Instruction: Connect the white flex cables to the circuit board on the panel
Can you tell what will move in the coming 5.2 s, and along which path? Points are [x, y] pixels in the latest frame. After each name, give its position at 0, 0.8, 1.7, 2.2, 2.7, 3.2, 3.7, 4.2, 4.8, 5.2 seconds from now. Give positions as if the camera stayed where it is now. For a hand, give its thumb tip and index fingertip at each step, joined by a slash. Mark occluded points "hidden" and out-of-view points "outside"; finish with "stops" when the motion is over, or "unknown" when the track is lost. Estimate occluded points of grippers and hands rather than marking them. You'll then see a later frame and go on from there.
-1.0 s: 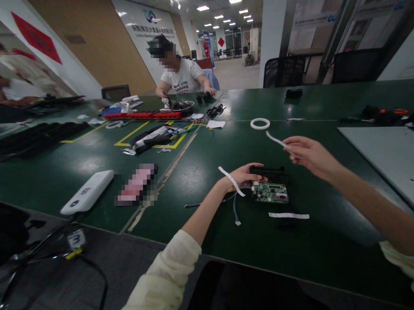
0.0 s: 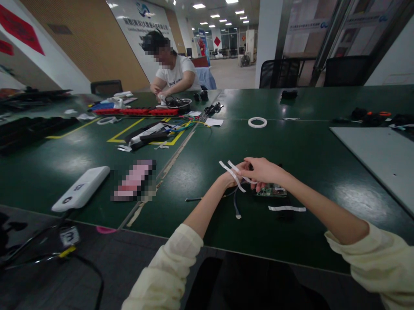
green circuit board on black bracket with cables: [269, 188] [271, 187] [273, 181] [271, 177] [268, 172] [269, 175] [270, 178] [275, 183] [279, 181] [281, 179]
flat grey metal display panel: [385, 159] [385, 159] [387, 163] [347, 171] [317, 177] [298, 185] [295, 186] [291, 186] stops
white tape strip: [233, 176] [232, 176] [230, 173] [227, 171] [223, 169] [223, 168] [226, 170] [234, 175] [237, 181] [238, 180]
white tape strip: [239, 172] [243, 174] [240, 170] [236, 166] [232, 163] [234, 163] [237, 166] [245, 173] [249, 186] [250, 186]

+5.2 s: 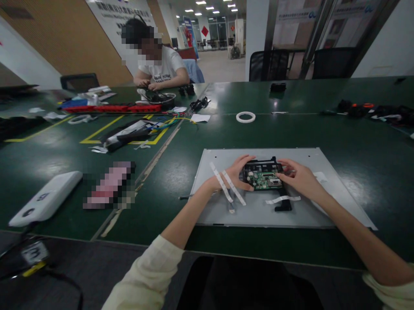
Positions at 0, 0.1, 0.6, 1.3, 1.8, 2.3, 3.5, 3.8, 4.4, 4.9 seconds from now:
green circuit board on black bracket with cables: [265, 179] [265, 179] [274, 180] [264, 180] stops
white tape strip: [221, 182] [221, 181] [219, 191] [222, 186] [222, 186] [223, 185] [224, 186] [223, 186] [219, 182] [227, 180]
white tape strip: [234, 188] [235, 188] [236, 199] [234, 197] [234, 196] [234, 196] [234, 195] [232, 196] [222, 177] [280, 158]
left hand: [250, 190]/[257, 158] [251, 190]/[258, 158] [263, 192]/[275, 184] [252, 194]/[260, 159] [253, 193]/[260, 160] [252, 194]/[259, 159] [252, 194]/[258, 159] [253, 195]/[258, 159] [245, 159]/[243, 144] [248, 156]/[252, 149]
right hand: [278, 174]/[277, 162] [279, 174]/[277, 162] [291, 172]/[284, 166] [282, 190]/[274, 181] [287, 189]/[278, 182] [289, 221]/[278, 203] [297, 227]/[292, 200] [308, 225]/[307, 199] [245, 184]/[243, 180] [291, 165]/[292, 161]

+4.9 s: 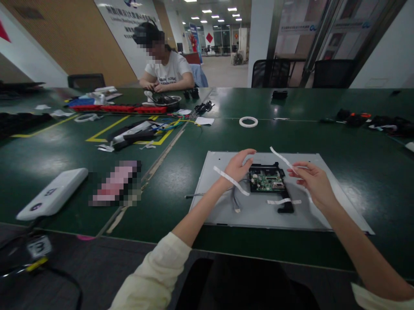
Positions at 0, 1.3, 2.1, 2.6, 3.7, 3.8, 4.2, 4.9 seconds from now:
white tape strip: [232, 180] [249, 179] [248, 179] [244, 176] [265, 166] [265, 165] [271, 165] [240, 174]
white tape strip: [284, 160] [278, 168] stops
left hand: [252, 158]/[256, 152] [271, 163]/[274, 165] [270, 162]/[272, 159] [262, 149]/[266, 146] [254, 160]/[254, 151] [251, 174]/[249, 154] [232, 186]/[244, 167] [225, 182]/[239, 167]
right hand: [294, 167]/[293, 165] [287, 177]/[285, 174] [293, 183]/[290, 179] [295, 176]/[290, 172] [288, 182]/[282, 178] [291, 180]/[284, 176] [286, 176]/[283, 172] [251, 188]/[248, 186]

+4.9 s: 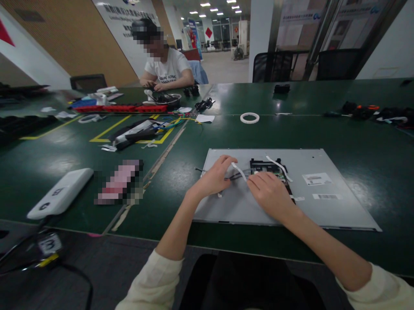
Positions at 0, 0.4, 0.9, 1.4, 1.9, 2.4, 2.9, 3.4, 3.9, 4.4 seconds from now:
green circuit board on black bracket with cables: [269, 173] [269, 173] [269, 173] [269, 173] [269, 173] [269, 173] [269, 173] [278, 175] [307, 164] [351, 157]
flat grey metal display panel: [279, 187] [279, 187] [279, 187] [279, 187] [279, 187] [279, 187] [279, 187] [288, 182] [322, 174] [358, 170]
white tape strip: [241, 171] [241, 178] [238, 175] [238, 175] [238, 174] [239, 176] [237, 174] [244, 164] [278, 148] [323, 139]
white tape strip: [280, 167] [280, 167] [280, 167] [280, 167] [280, 167] [280, 167] [280, 167] [289, 166] [322, 158] [370, 157]
left hand: [226, 180]/[240, 165] [227, 181]/[242, 172] [226, 181]/[241, 173] [231, 180]/[239, 178] [240, 183]/[242, 160] [244, 191]/[245, 161] [228, 161]/[227, 146] [219, 157]/[216, 145] [219, 158]/[217, 146] [220, 160]/[218, 148]
right hand: [253, 186]/[249, 184] [251, 191]/[248, 190] [249, 193]/[245, 193] [248, 195]/[244, 194] [244, 202]/[240, 197] [246, 207]/[245, 207] [241, 230]/[230, 214] [243, 206]/[235, 193] [265, 171]/[263, 161] [304, 152]/[306, 147]

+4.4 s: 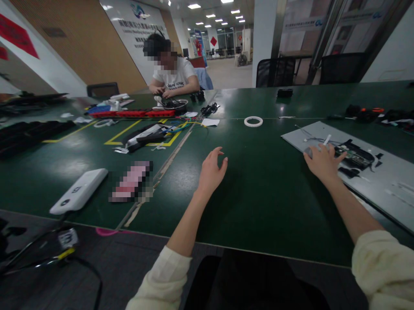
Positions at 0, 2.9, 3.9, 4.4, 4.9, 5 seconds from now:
green circuit board on black bracket with cables: [354, 158] [398, 144] hidden hidden hidden [326, 135]
flat grey metal display panel: [362, 171] [379, 151] stops
white tape strip: [327, 140] [383, 139] [383, 139] [383, 139] [293, 140] [280, 140]
left hand: [227, 160]/[224, 149] [232, 165]/[231, 153] [236, 170]/[236, 156] [236, 171]/[236, 156] [238, 171]/[239, 158] [241, 172]/[242, 161]

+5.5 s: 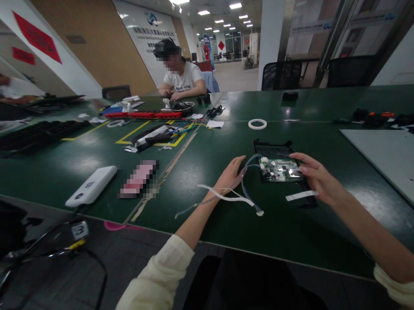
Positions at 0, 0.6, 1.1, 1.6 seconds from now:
green circuit board on black bracket with cables: [280, 170] [266, 177] [267, 178] [269, 179]
white tape strip: [226, 197] [228, 186] [230, 189] [227, 185]
left hand: [247, 169]/[249, 158] [261, 183]/[265, 167] [262, 186]/[268, 167] [254, 168]/[258, 166]
right hand: [298, 170]/[291, 156] [280, 180]/[276, 171] [281, 182]/[274, 174] [283, 184]/[277, 173]

